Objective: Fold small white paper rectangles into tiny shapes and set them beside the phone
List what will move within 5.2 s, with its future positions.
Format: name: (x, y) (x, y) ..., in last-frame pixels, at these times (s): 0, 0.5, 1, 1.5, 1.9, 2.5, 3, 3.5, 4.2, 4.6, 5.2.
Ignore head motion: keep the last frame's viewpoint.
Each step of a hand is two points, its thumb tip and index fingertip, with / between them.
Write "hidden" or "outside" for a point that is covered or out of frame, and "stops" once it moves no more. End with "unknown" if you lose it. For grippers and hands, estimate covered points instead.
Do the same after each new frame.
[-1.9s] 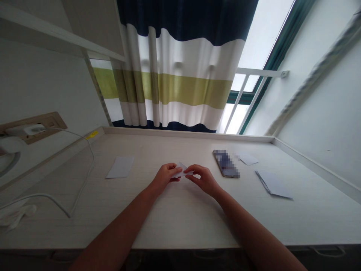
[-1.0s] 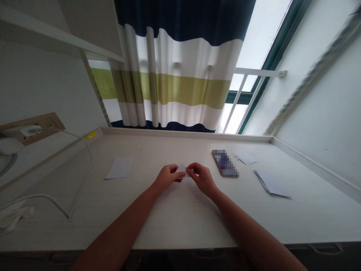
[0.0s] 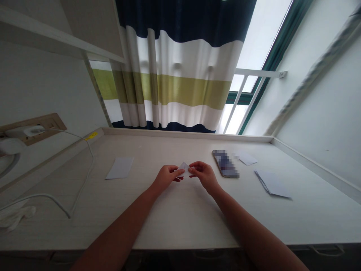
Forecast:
left hand: (186, 171)/(186, 172) (185, 170)/(184, 172) (183, 167)/(182, 163) (184, 171)/(185, 166) (184, 172)/(185, 165) (183, 170)/(183, 165) (183, 169)/(183, 164) (183, 170)/(183, 164) (183, 168)/(183, 165) (185, 169)/(185, 167) (184, 167)/(185, 170)

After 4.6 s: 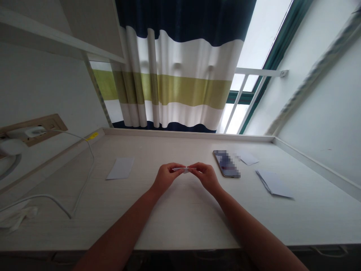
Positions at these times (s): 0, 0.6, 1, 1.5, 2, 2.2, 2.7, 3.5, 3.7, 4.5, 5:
right hand: (188, 169)/(187, 169) (188, 169)/(188, 170) (190, 168)/(190, 168) (191, 166)/(189, 167) (194, 164)/(191, 161) (190, 165)/(192, 171) (188, 167)/(188, 167) (188, 170)/(186, 170) (189, 170)/(185, 166) (190, 170)/(184, 167) (190, 173)/(184, 166)

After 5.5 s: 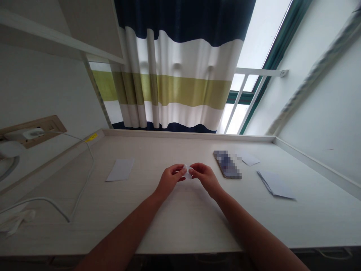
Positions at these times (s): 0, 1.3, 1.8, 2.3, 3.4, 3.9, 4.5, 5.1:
small folded white paper: (187, 172) (183, 168) (181, 168) (185, 172) (189, 179) (190, 177) (187, 173) (189, 168)
left hand: (188, 170)/(187, 167) (186, 171)/(184, 168) (184, 172)/(180, 168) (183, 175)/(185, 173) (187, 179)/(190, 179) (187, 177)/(190, 177) (186, 175)/(184, 172) (185, 171)/(184, 168)

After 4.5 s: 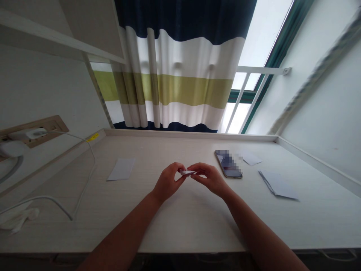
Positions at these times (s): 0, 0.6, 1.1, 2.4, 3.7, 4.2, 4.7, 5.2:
left hand: (186, 175)/(185, 172) (186, 170)/(185, 167) (184, 170)/(184, 166) (191, 173)/(188, 176) (191, 173)/(191, 180) (185, 167)/(187, 173) (187, 171)/(190, 168) (185, 168)/(188, 170)
right hand: (192, 177)/(188, 171) (190, 172)/(192, 169) (190, 171)/(192, 171) (189, 171)/(191, 172) (190, 168)/(191, 171) (192, 175)/(189, 167) (194, 172)/(192, 167) (193, 172)/(193, 169)

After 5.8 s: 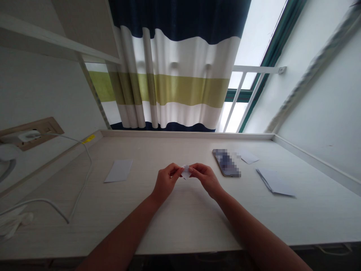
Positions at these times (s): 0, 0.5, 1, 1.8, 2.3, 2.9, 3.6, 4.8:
left hand: (183, 169)/(182, 174) (185, 170)/(185, 171) (186, 171)/(185, 167) (186, 170)/(184, 172) (186, 171)/(183, 171) (185, 171)/(186, 175) (184, 169)/(183, 176) (182, 166)/(182, 172)

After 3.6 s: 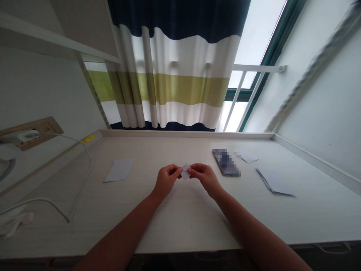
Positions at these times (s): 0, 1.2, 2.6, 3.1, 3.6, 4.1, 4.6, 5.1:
left hand: (183, 168)/(183, 175) (181, 165)/(181, 171) (184, 171)/(185, 164) (184, 171)/(185, 166) (185, 172)/(186, 168) (186, 172)/(187, 171) (186, 172)/(185, 175) (185, 169)/(187, 172)

